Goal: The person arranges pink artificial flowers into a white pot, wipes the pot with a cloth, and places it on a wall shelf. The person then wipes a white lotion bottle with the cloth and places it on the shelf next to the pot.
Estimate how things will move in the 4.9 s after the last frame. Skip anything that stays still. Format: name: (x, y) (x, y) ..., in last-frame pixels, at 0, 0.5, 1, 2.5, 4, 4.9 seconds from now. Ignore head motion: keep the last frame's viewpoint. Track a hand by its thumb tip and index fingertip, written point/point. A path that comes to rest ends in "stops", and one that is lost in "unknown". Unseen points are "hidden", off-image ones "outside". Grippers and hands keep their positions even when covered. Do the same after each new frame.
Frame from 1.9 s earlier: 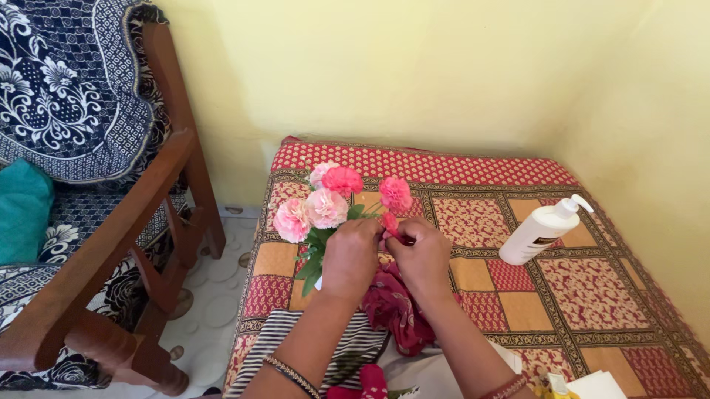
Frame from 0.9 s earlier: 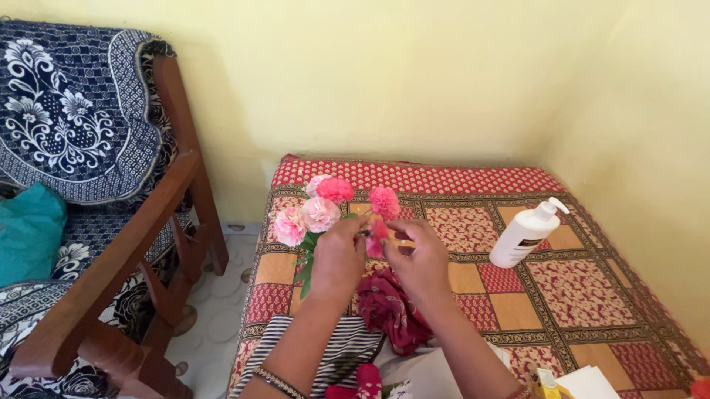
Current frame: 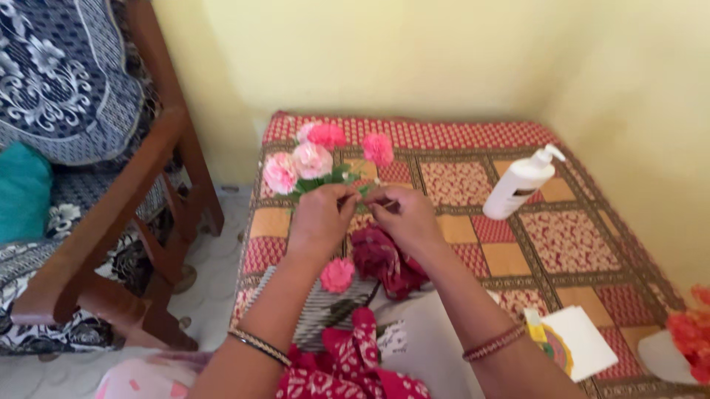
pink artificial flower head: (337, 275) (337, 275) (336, 272) (335, 270) (340, 136) (389, 136)
left hand: (357, 197)/(352, 194) (331, 257)/(336, 254) (321, 262)/(323, 253) (344, 282)/(331, 269) (349, 139)/(340, 116) (351, 150)/(353, 136)
right hand: (371, 206)/(367, 201) (358, 264)/(353, 258) (348, 271)/(349, 256) (347, 277)/(347, 263) (357, 184)/(354, 143) (391, 143)/(388, 142)

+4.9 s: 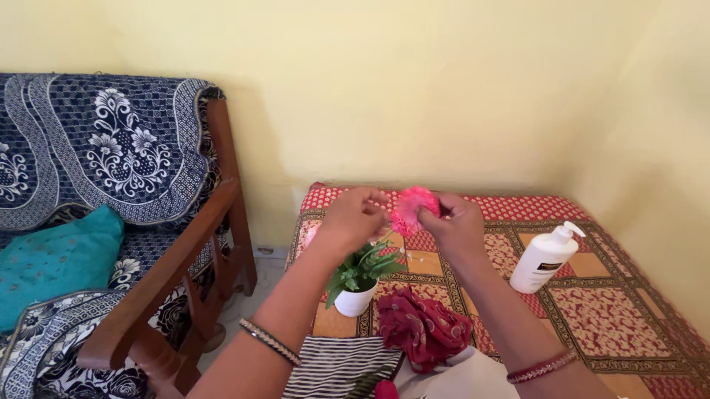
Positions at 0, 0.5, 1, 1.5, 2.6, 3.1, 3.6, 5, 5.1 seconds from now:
pink artificial flower head: (417, 206) (426, 224) (401, 228) (404, 227) (415, 227) (399, 240) (390, 243) (405, 246) (405, 246)
left hand: (383, 215)/(385, 202) (371, 242)/(369, 245) (366, 239)/(376, 240) (376, 244)/(381, 237) (377, 247)/(380, 226) (382, 252)/(381, 247) (381, 252)/(379, 248) (364, 261)/(368, 239) (366, 261)/(368, 240)
right hand: (419, 210)/(416, 209) (426, 227)/(427, 230) (403, 232)/(401, 231) (406, 232)/(405, 230) (418, 230)/(418, 223) (402, 247)/(406, 240) (395, 250)/(390, 249) (393, 249)/(394, 240) (393, 248)/(395, 238)

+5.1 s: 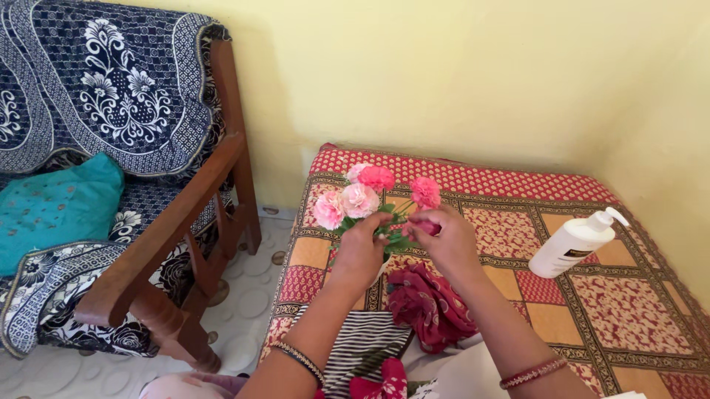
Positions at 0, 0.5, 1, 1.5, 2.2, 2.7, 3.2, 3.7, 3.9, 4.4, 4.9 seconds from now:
pink artificial flower head: (426, 226) (422, 228) (423, 227) (412, 223) (422, 214) (411, 260) (388, 277) (393, 277) (394, 278) (402, 273) (408, 262)
left hand: (383, 239)/(387, 217) (386, 231)/(393, 224) (398, 229)/(396, 221) (399, 233)/(396, 225) (419, 226)/(413, 192) (401, 263)/(395, 261) (388, 284)/(380, 283) (391, 285)/(379, 286) (391, 284)/(380, 286) (395, 275)/(393, 277) (398, 261)/(396, 247)
right hand: (413, 228)/(415, 217) (410, 228)/(410, 221) (409, 226)/(406, 218) (414, 229)/(419, 216) (430, 217)/(430, 203) (416, 256)/(417, 246) (404, 282)/(395, 267) (387, 286)/(392, 282) (394, 284)/(396, 269) (416, 270)/(403, 264) (413, 258)/(407, 243)

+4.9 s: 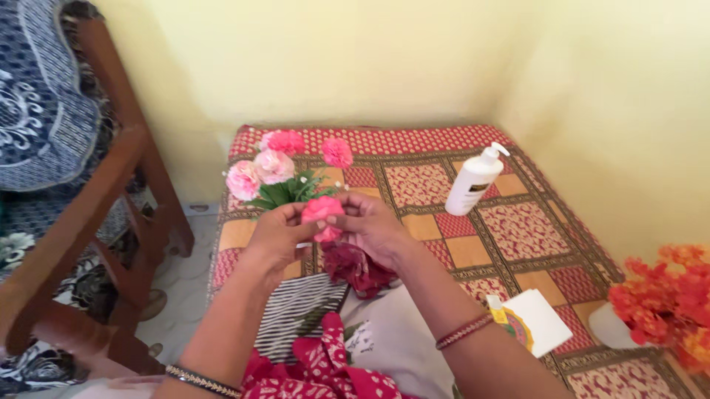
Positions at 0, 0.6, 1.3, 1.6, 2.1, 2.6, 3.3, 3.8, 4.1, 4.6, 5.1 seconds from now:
pink artificial flower head: (323, 217) (327, 192) (439, 204) (453, 223) (476, 253) (488, 263) stops
left hand: (321, 222)/(319, 211) (319, 194)/(331, 174) (421, 211)/(417, 207) (440, 231)/(438, 229) (456, 249)/(445, 241) (450, 242)/(445, 229) (355, 208)/(357, 206) (332, 205)/(334, 208) (326, 202)/(343, 213) (322, 202)/(338, 210) (320, 187)/(329, 184)
right hand: (334, 217)/(327, 204) (339, 182)/(335, 170) (445, 200)/(440, 202) (451, 230)/(451, 229) (477, 257)/(477, 258) (483, 243)/(493, 226) (366, 212)/(365, 208) (343, 234)/(343, 229) (329, 236)/(335, 232) (354, 250)/(350, 252) (326, 243)/(339, 250)

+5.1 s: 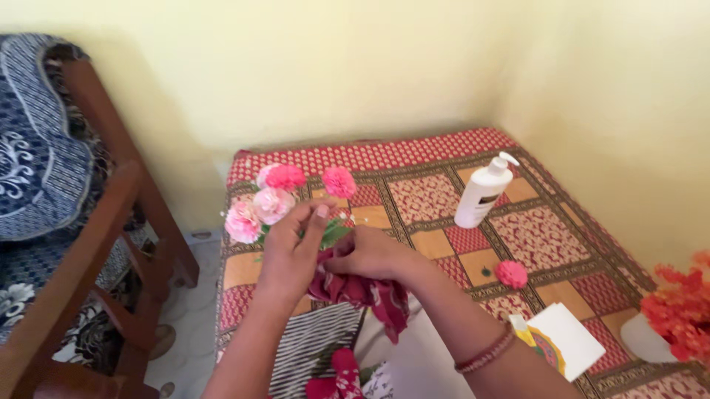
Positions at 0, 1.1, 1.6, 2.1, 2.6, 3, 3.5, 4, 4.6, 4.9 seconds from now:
maroon patterned cloth: (357, 286) (236, 177) (238, 172) (247, 258) (282, 237) (233, 243) (269, 200) (310, 149) (355, 102) (361, 169)
left hand: (322, 210)/(332, 205) (200, 217)/(227, 211) (185, 221)/(227, 210) (169, 215)/(224, 196) (173, 210)/(228, 193) (166, 211)/(226, 187) (171, 214)/(223, 195) (244, 203)/(226, 175) (276, 191)/(260, 160) (321, 197)/(311, 164)
right hand: (332, 267)/(346, 272) (253, 205)/(241, 160) (259, 196)/(251, 152) (253, 269)/(243, 232) (287, 231)/(283, 191) (265, 240)/(232, 234) (290, 199)/(267, 164) (330, 165)/(326, 123) (377, 123)/(379, 81) (379, 166)/(374, 134)

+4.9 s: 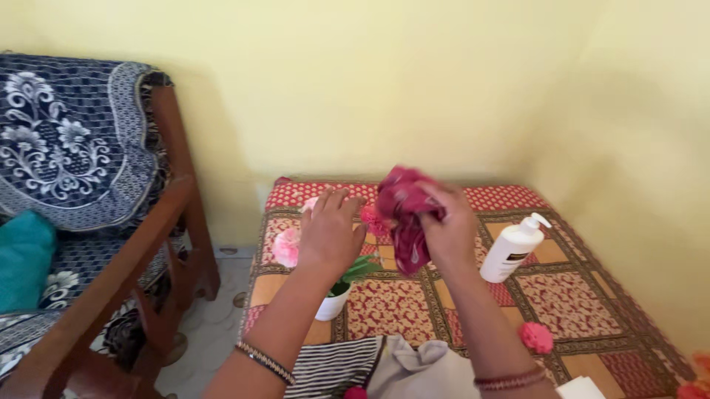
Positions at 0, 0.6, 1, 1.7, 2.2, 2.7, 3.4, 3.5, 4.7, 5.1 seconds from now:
maroon patterned cloth: (407, 208) (422, 213) (423, 223) (312, 332) (334, 298) (343, 313) (351, 295) (349, 298) (355, 300) (361, 303)
white pot of pink artificial flowers: (336, 266) (336, 266) (336, 266) (336, 266) (336, 266) (336, 266) (348, 235) (352, 235) (357, 219) (354, 223)
left hand: (364, 228)/(359, 197) (373, 234)/(368, 205) (371, 231)/(369, 199) (272, 236)/(253, 220) (271, 265)/(265, 266) (292, 272)/(296, 265) (326, 289)/(315, 259) (328, 282)/(314, 251) (347, 265)/(309, 240) (344, 271)/(298, 257)
right hand: (423, 207)/(422, 177) (435, 239)/(433, 211) (437, 241)/(444, 211) (328, 318)/(304, 296) (350, 301)/(345, 278) (361, 307)/(352, 289) (376, 287)/(371, 275) (373, 289)/(366, 276) (370, 292)/(359, 259) (372, 293)/(363, 269)

